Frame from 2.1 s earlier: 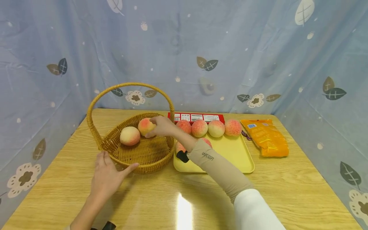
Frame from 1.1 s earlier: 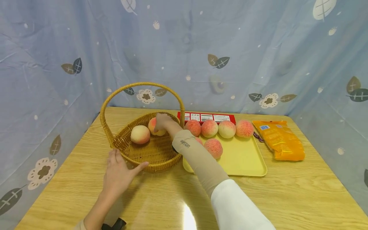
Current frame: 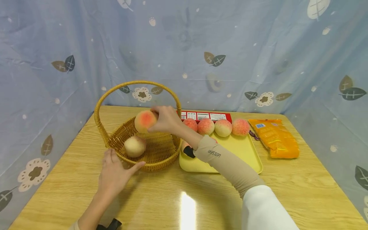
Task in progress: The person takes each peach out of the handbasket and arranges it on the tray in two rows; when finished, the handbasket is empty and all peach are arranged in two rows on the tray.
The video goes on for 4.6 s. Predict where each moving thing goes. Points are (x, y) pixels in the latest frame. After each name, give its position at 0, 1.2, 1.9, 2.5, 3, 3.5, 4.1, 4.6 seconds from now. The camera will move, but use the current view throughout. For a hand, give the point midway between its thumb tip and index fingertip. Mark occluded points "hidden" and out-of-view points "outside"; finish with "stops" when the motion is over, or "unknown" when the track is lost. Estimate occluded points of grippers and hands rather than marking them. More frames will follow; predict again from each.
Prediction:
yellow peach with red blush: (145, 122) (200, 142) (228, 139) (229, 148) stops
right hand: (149, 121) (204, 141) (233, 138) (233, 147) (232, 145) (221, 141) (173, 144) (150, 133)

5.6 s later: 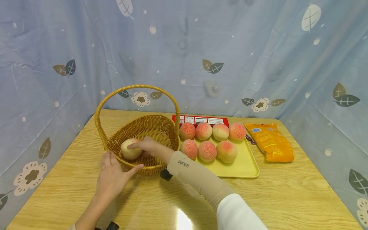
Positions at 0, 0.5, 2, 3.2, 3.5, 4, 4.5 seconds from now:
pale cream and pink peach: (132, 149) (133, 147) (199, 150) (255, 146) (256, 146) (250, 150) (247, 151)
right hand: (134, 144) (136, 143) (205, 147) (266, 144) (264, 143) (253, 149) (250, 149)

